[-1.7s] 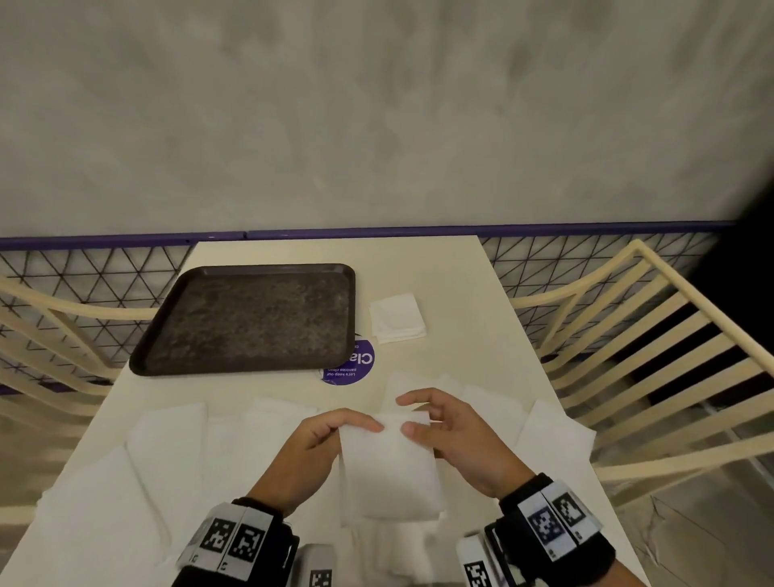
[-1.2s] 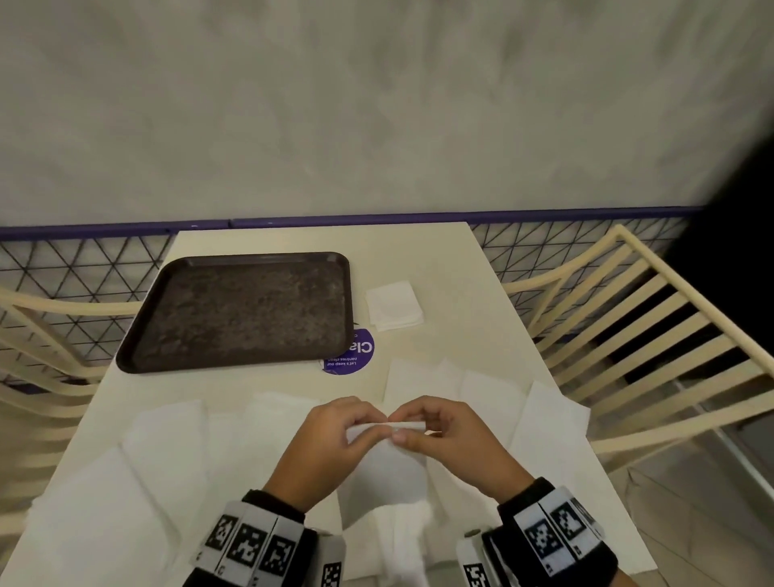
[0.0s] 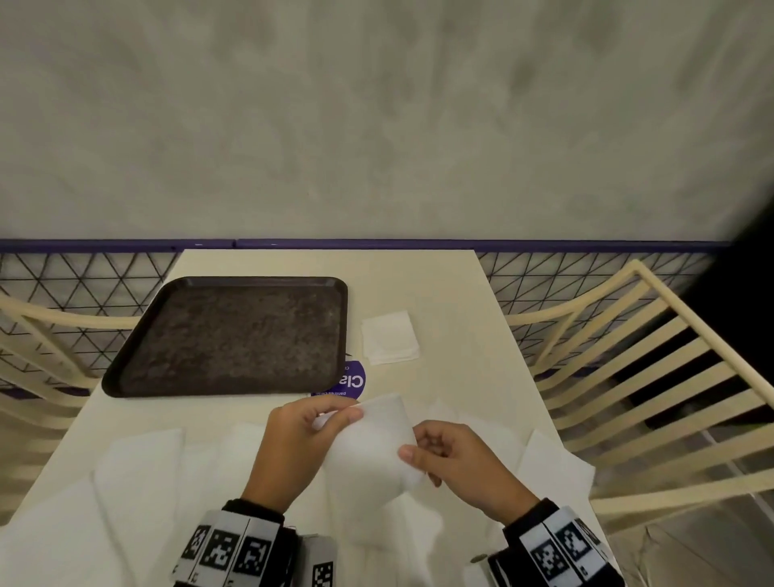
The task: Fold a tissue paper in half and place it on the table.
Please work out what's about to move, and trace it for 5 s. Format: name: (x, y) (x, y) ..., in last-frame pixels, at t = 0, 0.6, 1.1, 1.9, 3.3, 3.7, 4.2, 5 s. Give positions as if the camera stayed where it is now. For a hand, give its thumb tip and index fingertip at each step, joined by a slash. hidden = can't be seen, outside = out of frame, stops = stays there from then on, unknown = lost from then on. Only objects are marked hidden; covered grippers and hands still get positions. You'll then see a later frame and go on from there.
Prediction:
white tissue paper: (373, 450) (392, 328) (389, 333) stops
white tissue paper: hidden (399, 430) (399, 430) (416, 471) (396, 487) (406, 481) (390, 464) (395, 471)
left hand: (358, 413)/(361, 408) (358, 467)/(361, 464) (377, 460)/(380, 458) (396, 465)/(386, 456) (353, 446)/(377, 455) (360, 408)/(395, 431) (381, 438)/(380, 424) (382, 434)/(371, 405)
right hand: (398, 449)/(408, 460) (410, 334)/(415, 336) (409, 336)/(426, 331) (432, 469)/(452, 469) (442, 451)/(431, 455) (438, 443)/(445, 442) (412, 422)/(414, 441) (418, 418)/(413, 427)

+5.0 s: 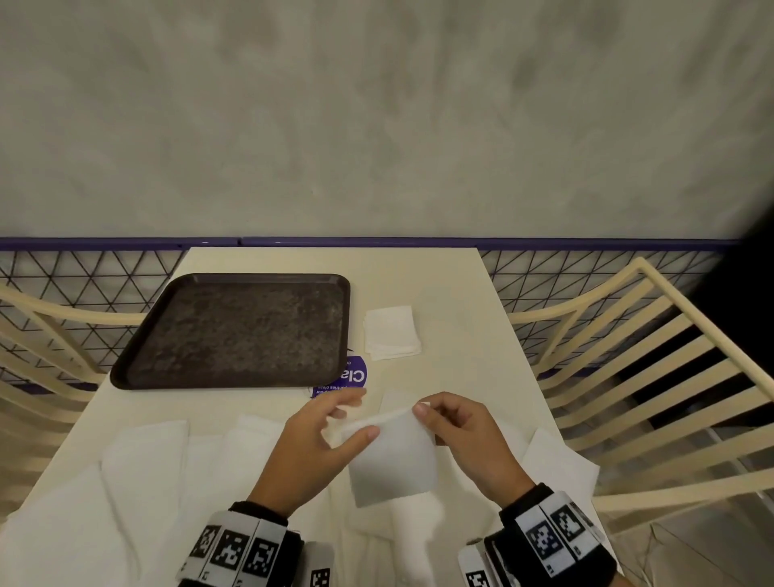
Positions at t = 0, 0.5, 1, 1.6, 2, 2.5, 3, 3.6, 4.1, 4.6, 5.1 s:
white tissue paper: (391, 456) (405, 460) (392, 461) (386, 364) (390, 320) (388, 331) stops
white tissue paper: hidden hidden hidden hidden (409, 440) (409, 440) (390, 438) (379, 446) (388, 471) stops
left hand: (379, 422)/(369, 395) (367, 431)/(364, 438) (388, 422)/(384, 433) (350, 411)/(351, 417) (398, 447)/(383, 421) (393, 422)/(389, 429) (358, 409)/(364, 403) (362, 432)/(369, 417) (362, 435)/(378, 436) (361, 431)/(371, 417) (367, 436)/(367, 428)
right hand: (415, 408)/(411, 416) (418, 411)/(418, 417) (407, 408)/(408, 411) (417, 359)/(419, 361) (411, 324)/(413, 326) (412, 330)/(421, 330) (398, 414)/(416, 429) (398, 432)/(397, 443) (425, 439)/(412, 447) (418, 435)/(411, 418) (408, 430)/(409, 428)

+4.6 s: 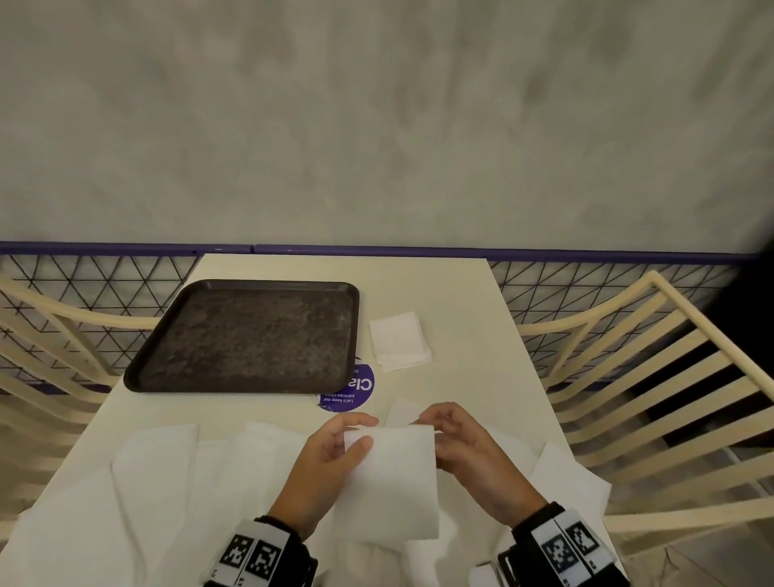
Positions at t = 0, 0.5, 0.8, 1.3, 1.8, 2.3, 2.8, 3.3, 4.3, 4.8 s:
white tissue paper: (389, 482) (395, 479) (393, 503) (408, 484) (384, 476) (400, 344) (394, 333) (395, 335) stops
white tissue paper: hidden hidden hidden hidden hidden hidden (424, 466) (424, 466) (415, 476) (401, 442)
left hand: (368, 440)/(378, 426) (374, 445)/(375, 437) (398, 458)/(391, 458) (397, 470)/(392, 447) (391, 432)/(381, 454) (387, 438)/(388, 443) (417, 455)/(409, 445) (423, 466)/(412, 440) (400, 447)/(393, 436) (376, 429)/(391, 417)
right hand: (426, 446)/(419, 428) (415, 440)/(416, 438) (400, 458)/(399, 455) (414, 458)/(413, 454) (417, 449)/(414, 434) (421, 346)/(430, 349) (411, 331)/(418, 334) (413, 336)/(427, 335) (424, 432)/(450, 438) (424, 432)/(417, 427)

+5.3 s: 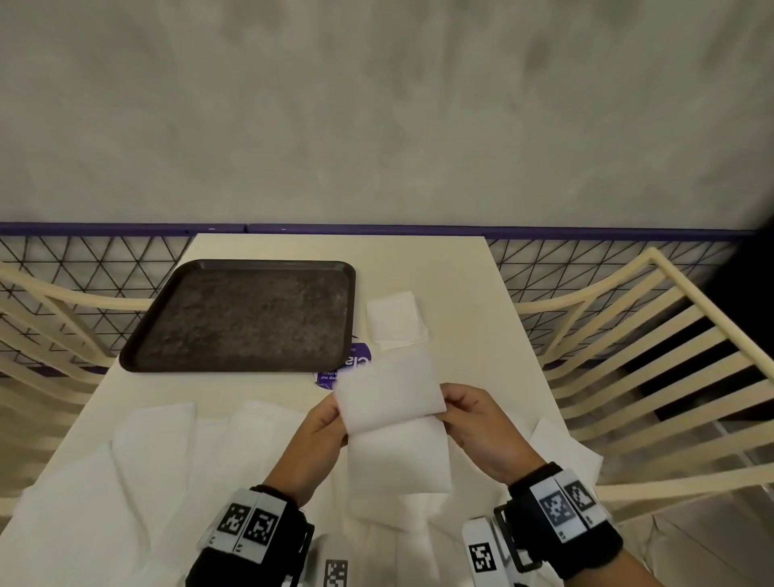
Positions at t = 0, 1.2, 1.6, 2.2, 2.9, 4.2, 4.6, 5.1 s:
white tissue paper: (392, 421) (379, 456) (390, 454) (414, 463) (448, 382) (390, 284) (396, 317) (395, 318)
white tissue paper: hidden hidden hidden hidden (404, 487) (405, 442) (393, 428) (358, 420)
left hand: (365, 407)/(384, 393) (365, 406)/(370, 404) (393, 426)/(394, 421) (396, 436)/(394, 404) (389, 395)/(387, 403) (377, 457)/(359, 461) (374, 443)/(359, 452) (339, 420)/(340, 428)
right hand: (424, 406)/(408, 404) (422, 432)/(400, 387) (393, 414)/(390, 419) (423, 407)/(415, 414) (482, 393)/(486, 399) (410, 296)/(409, 293) (418, 324)/(419, 326) (497, 425)/(522, 408)

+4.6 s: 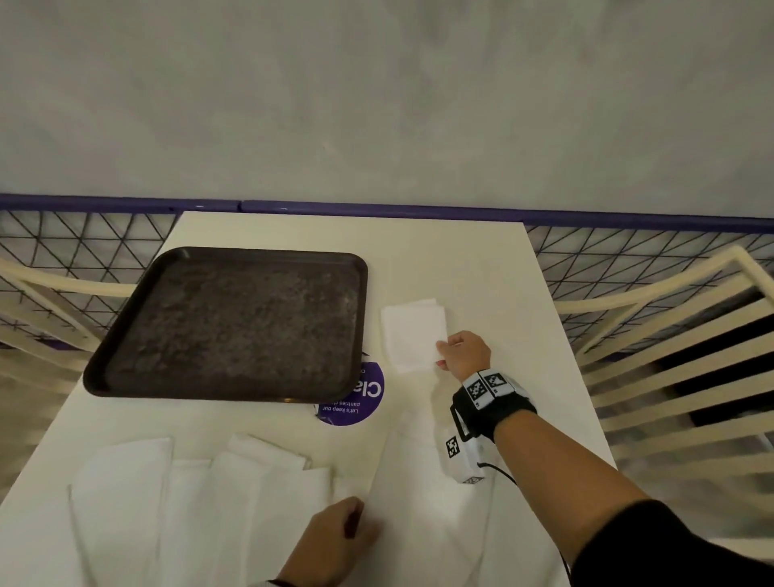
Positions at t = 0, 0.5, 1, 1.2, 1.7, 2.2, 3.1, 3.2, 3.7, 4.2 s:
white tissue paper: (411, 502) (366, 511) (370, 544) (369, 545) (400, 586) outside outside outside outside outside
white tissue paper: hidden (631, 547) (552, 544) (541, 545) hidden hidden hidden hidden hidden hidden
left hand: (386, 512)/(366, 528) (342, 495)/(342, 512) (335, 510)/(343, 527) (339, 513)/(353, 527) (373, 511)/(387, 510) (361, 517)/(393, 554) (403, 574)/(404, 526) (419, 579)/(419, 533) outside/(425, 530) outside/(379, 545)
right hand: (442, 342)/(444, 346) (541, 491)/(573, 467) (493, 530)/(524, 496) (477, 514)/(498, 484) (448, 515)/(420, 504) (478, 518)/(454, 559) (452, 528)/(444, 536) (442, 536)/(432, 532) (447, 553)/(435, 553) (466, 535)/(455, 535)

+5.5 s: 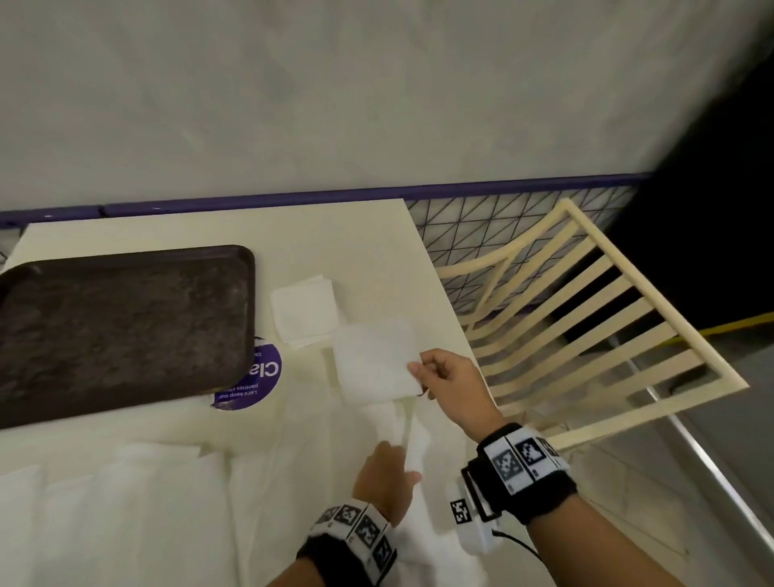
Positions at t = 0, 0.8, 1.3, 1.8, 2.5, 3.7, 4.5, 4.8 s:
white tissue paper: (376, 361) (297, 312) stops
white tissue paper: (417, 484) (189, 512) (234, 480) (254, 468) (255, 528) (285, 520) (375, 396) (373, 386)
left hand: (416, 463)/(402, 461) (162, 492)/(152, 542) (186, 467)/(188, 495) (198, 461)/(227, 435) (226, 469)/(230, 449) (229, 502)/(233, 461) (347, 482)/(318, 498) (345, 473)/(330, 491)
right hand: (409, 364)/(411, 371) (326, 309)/(342, 298) (257, 446)/(249, 453) (283, 433)/(260, 422) (313, 457)/(263, 503) (296, 458)/(296, 460) (403, 400)/(416, 422) (398, 389)/(414, 409)

